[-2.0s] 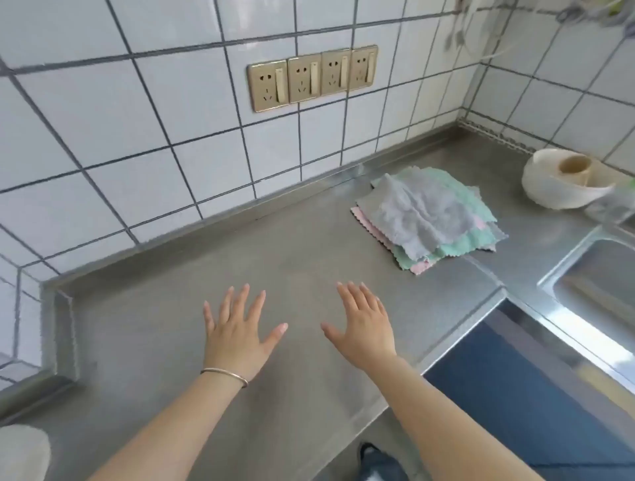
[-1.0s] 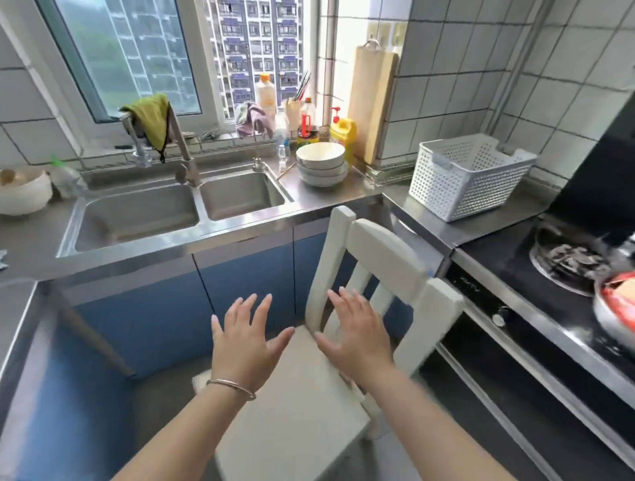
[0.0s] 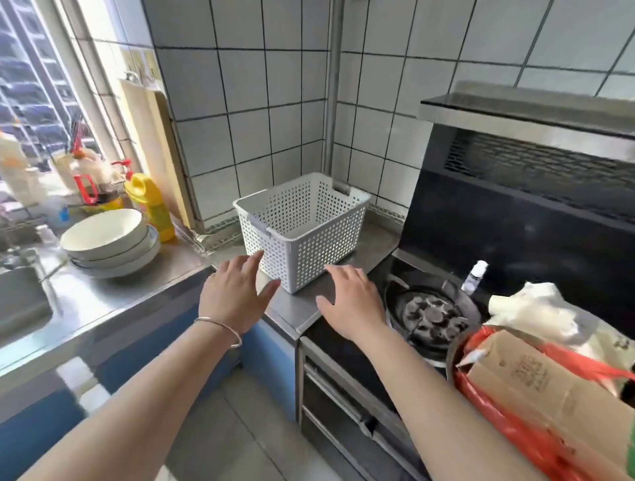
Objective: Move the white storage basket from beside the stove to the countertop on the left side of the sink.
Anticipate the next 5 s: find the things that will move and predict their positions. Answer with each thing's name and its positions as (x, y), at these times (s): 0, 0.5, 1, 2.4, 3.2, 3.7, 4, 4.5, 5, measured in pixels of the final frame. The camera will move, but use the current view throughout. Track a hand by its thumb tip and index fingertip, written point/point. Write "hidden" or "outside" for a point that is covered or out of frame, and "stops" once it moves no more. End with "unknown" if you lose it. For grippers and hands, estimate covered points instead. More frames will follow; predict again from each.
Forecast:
white perforated storage basket: (303, 228) (303, 228) (305, 228) outside hidden hidden hidden hidden hidden
left hand: (279, 276)/(261, 246) (275, 209)/(260, 199) (256, 219)/(246, 222) unknown
right hand: (320, 292)/(328, 259) (328, 191)/(329, 179) (337, 187)/(339, 177) outside unknown

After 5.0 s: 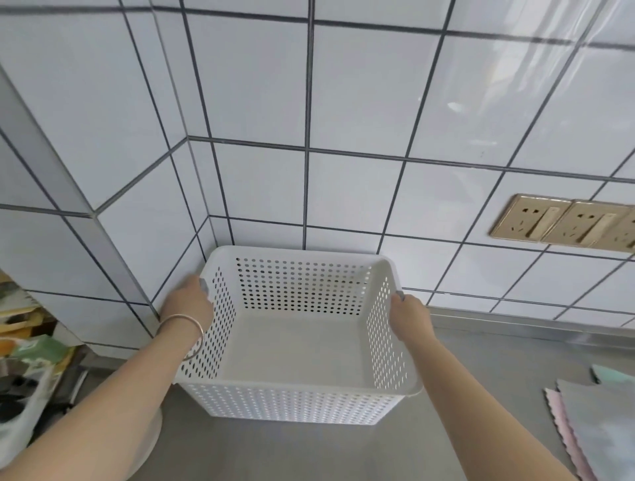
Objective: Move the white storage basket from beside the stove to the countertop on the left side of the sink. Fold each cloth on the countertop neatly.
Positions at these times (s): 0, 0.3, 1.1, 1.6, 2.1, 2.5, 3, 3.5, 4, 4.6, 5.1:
white perforated storage basket: (300, 335) (300, 336) (283, 332) stops
purple and grey cloth: (603, 431) (603, 431) (603, 431) outside outside outside (523, 370) outside outside outside outside
left hand: (197, 298)/(203, 294) (219, 296)/(199, 284) outside/(582, 465) outside outside outside/(628, 413) (468, 339)/(474, 322) outside outside (382, 475)/outside (382, 470)/(368, 471)
right hand: (400, 294)/(398, 305) (397, 300)/(399, 310) outside outside outside outside outside outside outside outside outside

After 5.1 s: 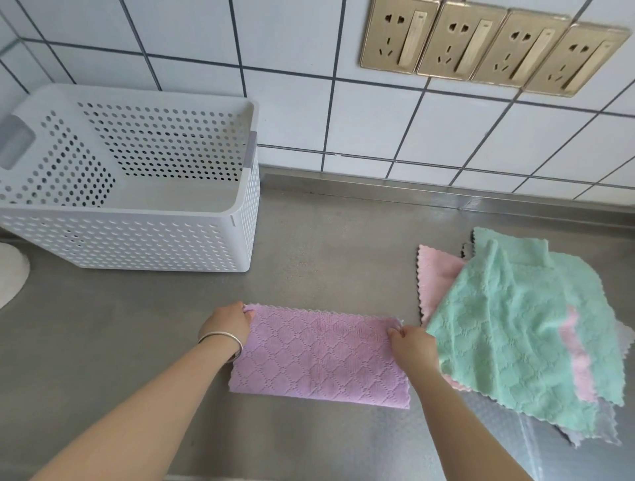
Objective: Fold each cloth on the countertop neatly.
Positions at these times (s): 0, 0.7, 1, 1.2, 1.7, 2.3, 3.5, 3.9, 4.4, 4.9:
purple and grey cloth: (320, 356) (318, 359) (321, 364) (307, 370) (272, 361) (269, 360) (56, 335) (92, 343) stops
pink and green cloth: (508, 325) (508, 325) (508, 325) (508, 325) (508, 325) (508, 325) (508, 325) (508, 325) (542, 326) (569, 312)
left hand: (246, 307)/(240, 310) (331, 385)/(327, 352) (339, 383)/(342, 340) (358, 337)/(357, 344) (260, 327)/(258, 331) (258, 335)/(238, 334) (78, 332)/(57, 330) (303, 332)/(311, 317) (458, 399)/(452, 370) (473, 310)/(463, 296)
right hand: (393, 327)/(396, 344) (393, 357)/(406, 362) (389, 377)/(393, 377) (372, 354)/(374, 348) (284, 421)/(288, 352) (279, 410)/(297, 360) (136, 367)/(129, 326) (362, 371)/(361, 340) (491, 396)/(479, 385) (536, 378)/(531, 363)

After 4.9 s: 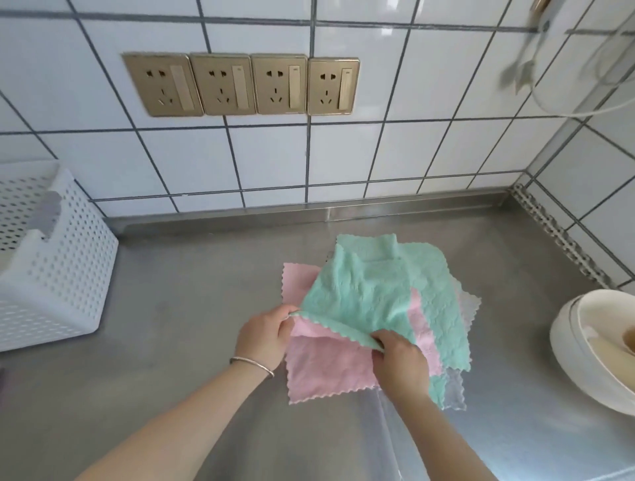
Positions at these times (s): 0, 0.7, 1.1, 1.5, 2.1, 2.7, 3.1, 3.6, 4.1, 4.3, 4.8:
pink and green cloth: (365, 298) (210, 312) (158, 341) (163, 456) (181, 419) (184, 416) (174, 417) (166, 419) (97, 443) (82, 444) (90, 443)
left hand: (292, 316)/(298, 304) (26, 251)/(41, 267) outside outside (82, 404)/(76, 423) (88, 391)/(87, 396) (145, 434)/(156, 393) (185, 446)/(191, 387) (180, 384)/(173, 386) (129, 396)/(126, 396) (71, 428)/(85, 387)
right hand: (378, 364)/(372, 351) (249, 251)/(247, 264) (225, 377)/(206, 376) outside (236, 374)/(240, 386) (244, 365)/(257, 366) (255, 401)/(274, 386) (244, 417)/(252, 432) (149, 456)/(151, 441) (130, 471)/(121, 445) outside/(134, 433)

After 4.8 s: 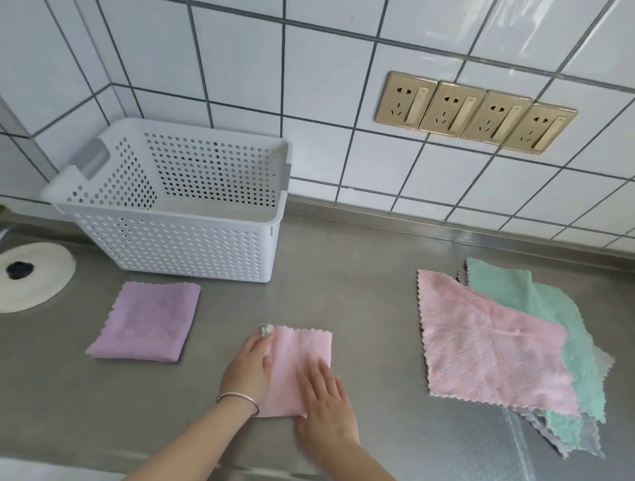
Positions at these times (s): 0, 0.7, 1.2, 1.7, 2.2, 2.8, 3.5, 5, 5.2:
pink and green cloth: (293, 369) (289, 358) (295, 342) (325, 259) (331, 250) (327, 261) stops
green and pink cloth: (491, 347) (491, 347) (491, 347) (491, 347) (491, 347) (489, 343) (420, 321) (330, 386) (328, 384)
left hand: (265, 353)/(272, 325) (275, 356)/(263, 318) (287, 367)/(283, 348) (317, 286)/(310, 269) (337, 274)/(325, 267) (462, 393)/(465, 365) (390, 271)/(380, 281) (266, 351)/(267, 345) (266, 345)/(265, 334)
right hand: (301, 420)/(302, 374) (287, 415)/(290, 372) (296, 375)/(302, 342) (325, 282)/(325, 274) (384, 326)/(384, 308) (475, 377)/(468, 372) (542, 320)/(516, 310) (401, 367)/(396, 374) (396, 359)/(395, 362)

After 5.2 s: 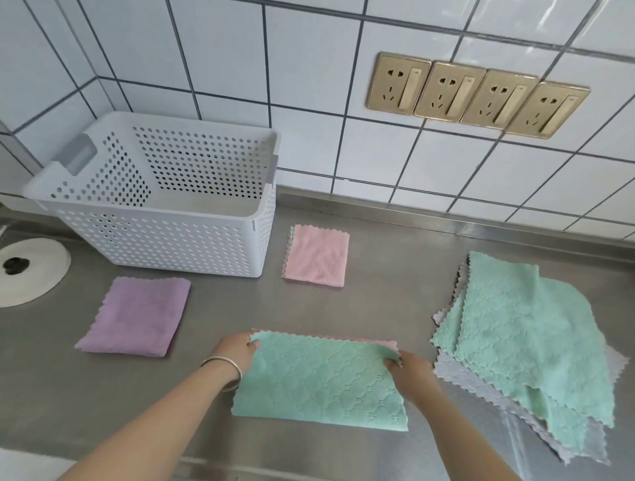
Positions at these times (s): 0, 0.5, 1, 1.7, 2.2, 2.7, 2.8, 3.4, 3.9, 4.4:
green and pink cloth: (320, 380) (319, 378) (315, 377) (294, 372) (280, 370) (277, 372) (277, 373) (289, 342) (322, 241) (320, 247)
left hand: (256, 340)/(256, 329) (254, 337)/(248, 332) (322, 419)/(328, 377) (345, 348)/(336, 365) (249, 356)/(243, 372) (242, 360)/(238, 368) (244, 360)/(237, 366) (260, 331)/(252, 337) (301, 249)/(298, 230) (298, 259)/(295, 240)
right hand: (389, 358)/(388, 360) (388, 352)/(393, 365) (387, 402)/(404, 399) (323, 392)/(320, 377) (291, 438)/(295, 371) (275, 436)/(284, 383) (267, 436)/(281, 382) (317, 353)/(319, 361) (343, 251)/(347, 255) (344, 261)/(348, 262)

